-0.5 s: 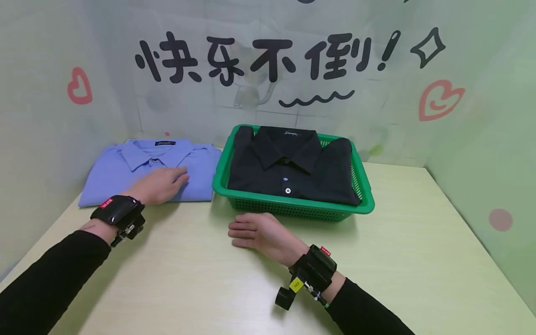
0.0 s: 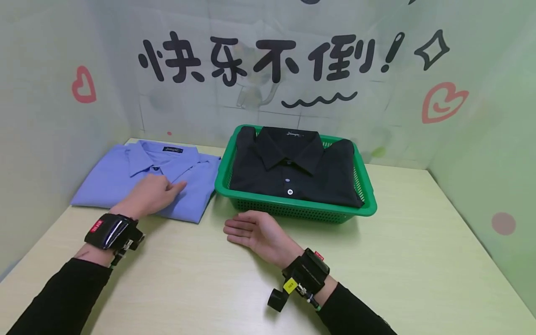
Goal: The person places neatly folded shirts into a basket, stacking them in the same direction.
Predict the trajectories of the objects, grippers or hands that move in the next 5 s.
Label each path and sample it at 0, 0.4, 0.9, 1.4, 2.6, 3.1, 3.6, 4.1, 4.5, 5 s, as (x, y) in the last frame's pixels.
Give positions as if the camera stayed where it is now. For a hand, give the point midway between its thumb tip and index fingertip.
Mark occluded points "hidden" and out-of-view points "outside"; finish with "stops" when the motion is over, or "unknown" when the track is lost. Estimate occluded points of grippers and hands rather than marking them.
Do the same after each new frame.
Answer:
folded light blue shirt: (152, 181) (148, 188) (150, 199) (150, 197) (155, 200) (153, 203) (153, 210) (160, 222) (160, 225) (160, 227)
left hand: (176, 191) (173, 202) (166, 207) (122, 154) (119, 160) unknown
right hand: (236, 215) (233, 215) (230, 218) (226, 218) (212, 219) (189, 231) (184, 238) (189, 231) (193, 230) (195, 234)

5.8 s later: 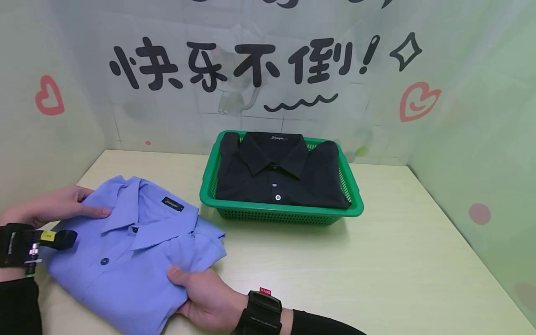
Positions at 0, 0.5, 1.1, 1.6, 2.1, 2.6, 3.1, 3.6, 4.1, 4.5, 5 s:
folded light blue shirt: (127, 250) (114, 245) (149, 203) (208, 176) (233, 174) (241, 169) (275, 160) (285, 157) (281, 164) (280, 170) (279, 172)
left hand: (113, 210) (99, 200) (111, 169) (157, 156) (179, 159) (184, 158) (220, 146) (235, 140) (235, 149) (230, 155) (230, 157)
right hand: (167, 259) (162, 259) (208, 202) (268, 162) (290, 156) (300, 155) (323, 150) (330, 149) (325, 155) (322, 164) (322, 175)

